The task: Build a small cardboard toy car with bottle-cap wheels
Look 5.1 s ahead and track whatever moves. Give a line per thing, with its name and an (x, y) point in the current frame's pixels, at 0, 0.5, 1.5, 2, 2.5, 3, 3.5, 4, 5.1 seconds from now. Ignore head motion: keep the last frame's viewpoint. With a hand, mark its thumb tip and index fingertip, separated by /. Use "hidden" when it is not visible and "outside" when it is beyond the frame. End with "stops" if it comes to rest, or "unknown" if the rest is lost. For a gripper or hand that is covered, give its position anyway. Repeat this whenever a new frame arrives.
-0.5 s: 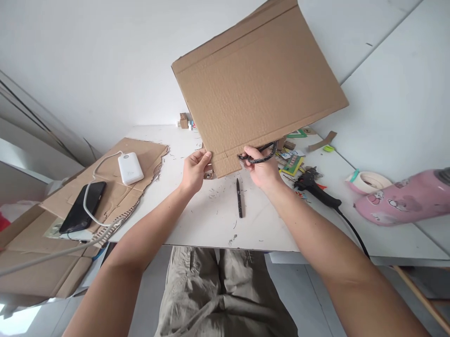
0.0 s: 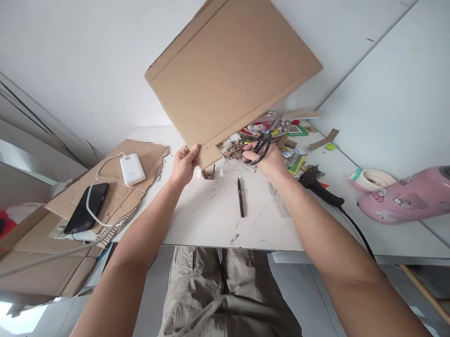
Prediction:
large cardboard sheet: (231, 70) (193, 83) (191, 77) (188, 80) (208, 87) (196, 77) (210, 79) stops
black scissors: (263, 143) (271, 139) hidden hidden (302, 173) (234, 167) (237, 170) stops
left hand: (200, 142)/(193, 150) (187, 139)/(181, 144) (185, 137)/(178, 145) (187, 137)/(180, 145) (197, 140)/(190, 146) (199, 142)/(191, 145) (204, 145)/(196, 148) (204, 145)/(198, 148) (204, 147)/(200, 148)
right hand: (233, 150)/(244, 152) (246, 137)/(253, 143) unknown

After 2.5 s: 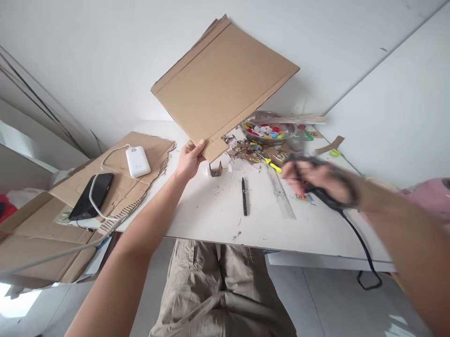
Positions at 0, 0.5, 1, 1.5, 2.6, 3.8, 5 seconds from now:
large cardboard sheet: (221, 84) (211, 72) (225, 75) (229, 76) (228, 73) (229, 75) (244, 64)
black scissors: (313, 175) (245, 167) (247, 170) stops
left hand: (206, 136)/(198, 142) (208, 138)/(198, 141) (214, 141)/(204, 144) (214, 142)/(206, 145) (214, 143)/(208, 145) (215, 143)/(207, 144) (226, 149)/(219, 149)
right hand: (281, 167)/(263, 179) (230, 170)/(239, 178) (228, 176)/(241, 180) (239, 170)/(238, 182) (235, 171)/(239, 181) (227, 171)/(247, 181) (225, 174)/(246, 178)

